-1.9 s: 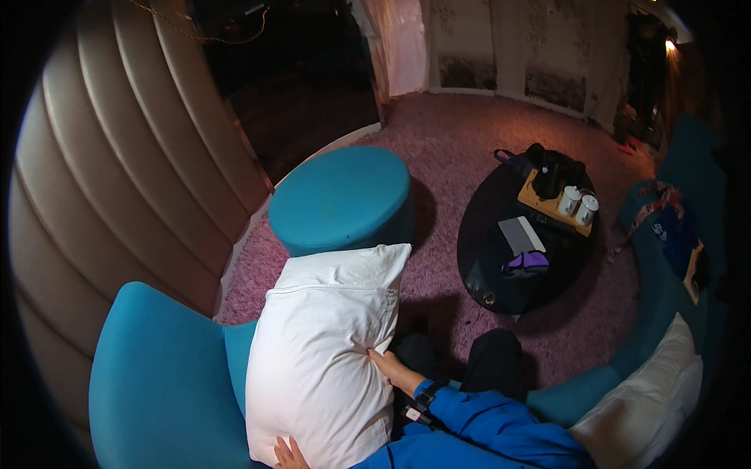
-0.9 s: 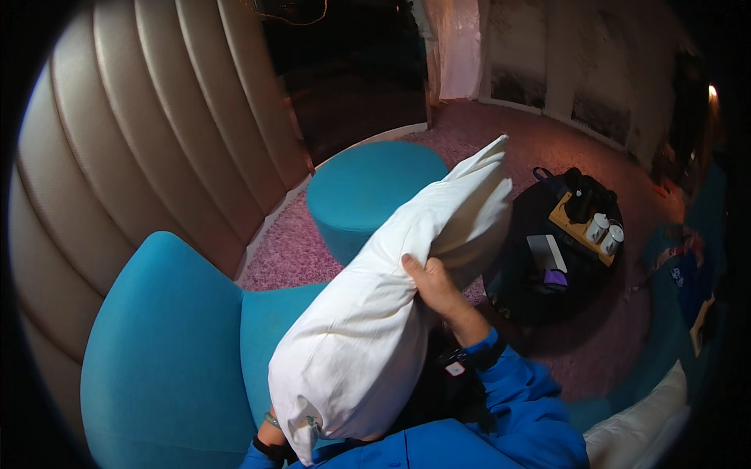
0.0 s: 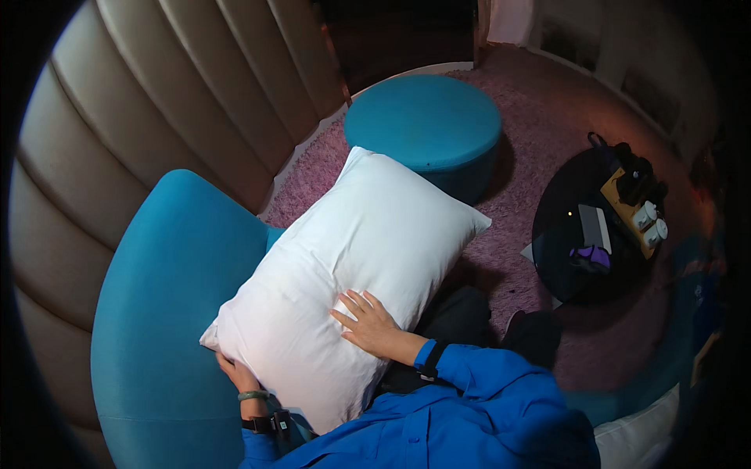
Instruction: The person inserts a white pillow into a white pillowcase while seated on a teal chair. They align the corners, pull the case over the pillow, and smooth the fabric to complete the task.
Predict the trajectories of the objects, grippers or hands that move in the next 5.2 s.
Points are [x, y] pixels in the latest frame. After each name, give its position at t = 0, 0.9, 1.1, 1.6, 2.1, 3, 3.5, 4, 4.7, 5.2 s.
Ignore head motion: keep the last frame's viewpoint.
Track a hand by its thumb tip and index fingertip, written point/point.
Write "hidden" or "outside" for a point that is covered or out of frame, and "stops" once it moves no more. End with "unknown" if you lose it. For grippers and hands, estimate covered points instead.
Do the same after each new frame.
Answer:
white pillow in a pillowcase: [346, 281] [371, 257] stops
left hand: [238, 347]/[230, 342] [397, 229]/[390, 204] [395, 217]/[397, 202] [375, 166]/[355, 165] [347, 158]/[345, 165] [346, 167]/[339, 166] [401, 254]/[403, 231] [298, 321]/[281, 291] [314, 315]/[296, 291] [310, 334]/[295, 313]
right hand: [343, 332]/[332, 309] [377, 303]/[375, 277] [376, 305]/[375, 279] [374, 315]/[372, 288] [373, 317]/[370, 290] [371, 317]/[368, 290] [369, 309]/[371, 282] [407, 233]/[418, 211] [419, 238]/[432, 225] [365, 339]/[362, 302]

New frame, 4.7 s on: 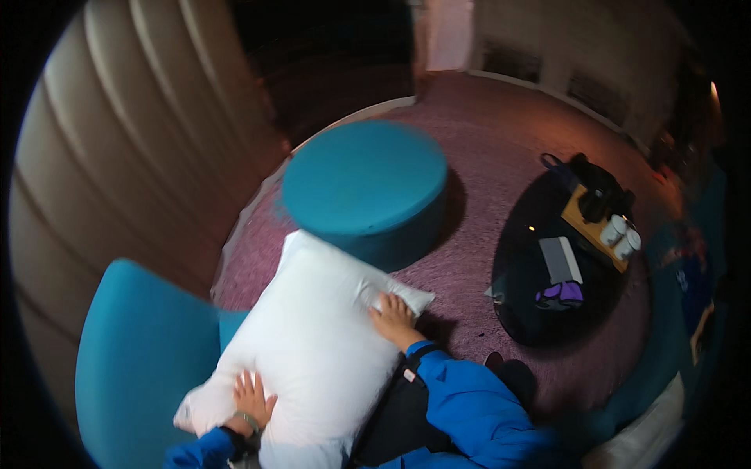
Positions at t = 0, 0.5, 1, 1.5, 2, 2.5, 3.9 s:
white pillow in a pillowcase: [311, 346] [311, 346] [298, 384] [300, 376] [316, 383] [313, 379] [319, 362]
left hand: [276, 399]/[254, 376] [274, 420]/[256, 401] [247, 437]/[222, 430] [233, 429]/[236, 430] [260, 425]/[236, 411] [263, 425]/[244, 417] [300, 439]/[310, 435]
right hand: [368, 311]/[381, 293] [327, 423]/[316, 389] [341, 422]/[330, 396] [368, 347]/[365, 346] [401, 326]/[411, 301] [350, 369]/[345, 341] [372, 336]/[368, 341]

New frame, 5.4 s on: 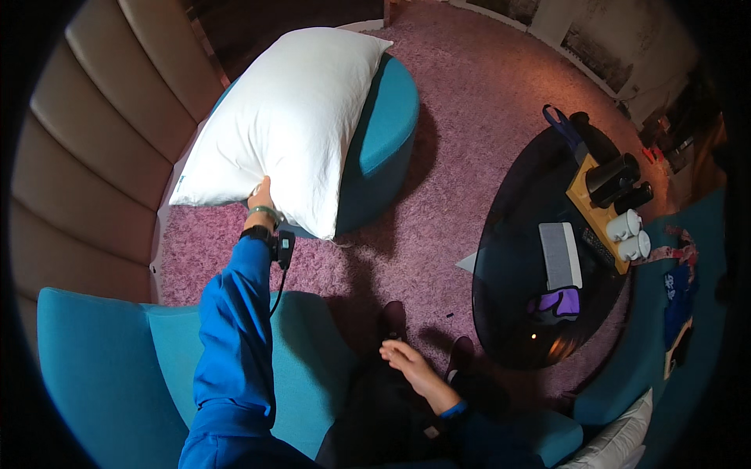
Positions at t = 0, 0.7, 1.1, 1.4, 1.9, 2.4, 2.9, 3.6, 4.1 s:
bare off-white pillow: [616, 436] [616, 436] [616, 436] [616, 436] [616, 436] [616, 436] [616, 436] [566, 448] [571, 462]
left hand: [263, 177]/[268, 186] [395, 416]/[400, 386] [399, 374]/[390, 354] [399, 371]/[387, 351] [400, 372]/[388, 351] [410, 380]/[394, 358] [408, 377]/[395, 356] outside/[530, 444] outside/[547, 463]
right hand: [387, 351]/[382, 343] [413, 385]/[408, 376] [492, 425]/[494, 412] [570, 467]/[580, 460] outside outside outside outside outside

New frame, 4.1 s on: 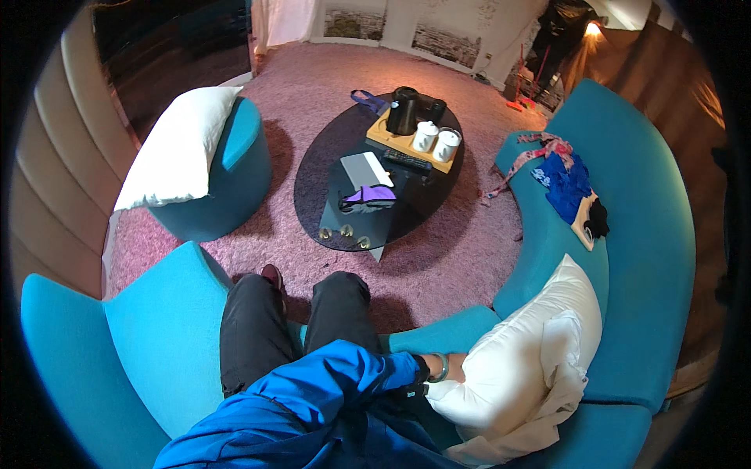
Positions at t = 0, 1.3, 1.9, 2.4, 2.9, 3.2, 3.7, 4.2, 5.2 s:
bare off-white pillow: [516, 358] [140, 335] [157, 353] stops
white pillowcase: [554, 381] [236, 224] [216, 300] [194, 227] [195, 215] [203, 228] [210, 170] [157, 114] [177, 153]
left hand: [466, 381]/[471, 358] [199, 452]/[188, 443] [220, 377]/[206, 324] [167, 206]/[173, 205] [160, 191]/[160, 158] [190, 201]/[183, 135] [174, 108]/[180, 101] [111, 51]/[111, 47] [115, 57]/[115, 56]
right hand: [534, 397]/[539, 396] [265, 305]/[260, 300] [249, 320]/[240, 314] [237, 244]/[240, 214] [231, 177]/[228, 174] [189, 175]/[188, 166] [276, 121]/[275, 115] [293, 16]/[285, 11] [298, 40]/[302, 31]

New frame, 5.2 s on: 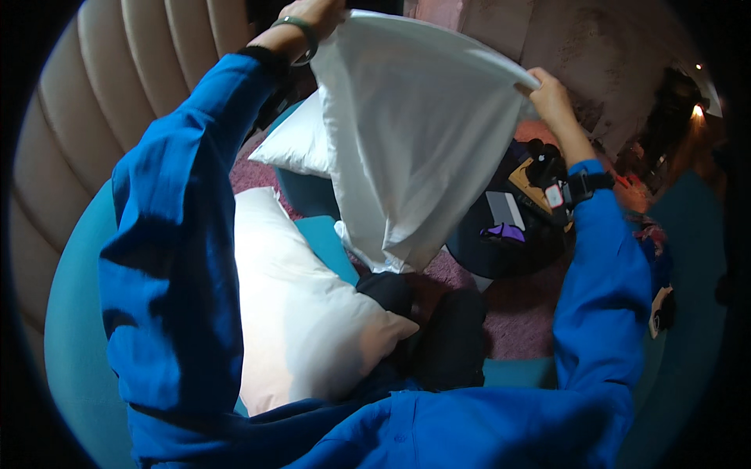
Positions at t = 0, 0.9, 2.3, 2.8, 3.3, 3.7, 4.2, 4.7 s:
white pillowcase: [411, 135] [407, 212] [370, 173] [329, 141] [229, 231] [260, 279] [282, 301] [289, 289]
left hand: [337, 14]/[335, 14] [292, 139]/[295, 135] [359, 128]/[365, 122] outside unknown
right hand: [519, 86]/[520, 79] [500, 217]/[508, 215] [416, 244]/[427, 203] [406, 189]/[397, 191] [402, 191]/[355, 171] [383, 280]/[365, 280] [388, 273]/[385, 268] [365, 340]/[356, 316]

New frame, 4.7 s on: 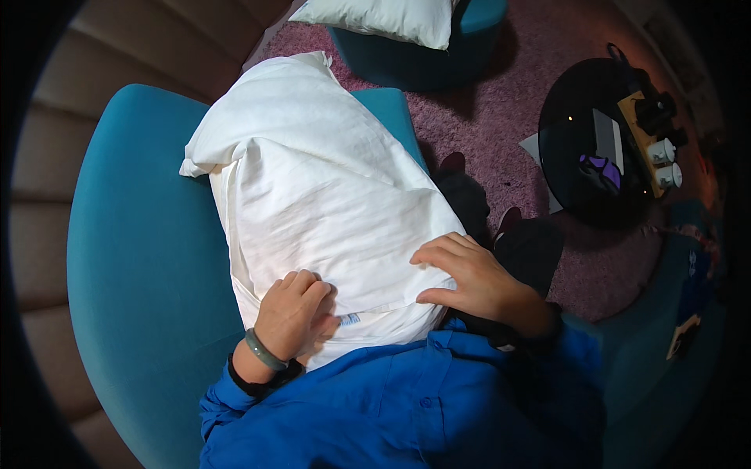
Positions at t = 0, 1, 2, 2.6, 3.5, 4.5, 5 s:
white pillowcase: [329, 211] [312, 212] [295, 216] [288, 219] [299, 230] [300, 241] [313, 242]
left hand: [339, 315]/[330, 296] [240, 257]/[240, 247] [276, 266]/[260, 255] [240, 250]/[225, 254] [245, 262]/[228, 255] [227, 260]/[210, 264] [234, 255]/[225, 259]
right hand: [424, 297]/[419, 260] [411, 238]/[409, 227] [421, 219]/[409, 203] [407, 244]/[391, 222] [434, 236]/[439, 224] [409, 262]/[406, 240] [416, 265]/[421, 242]

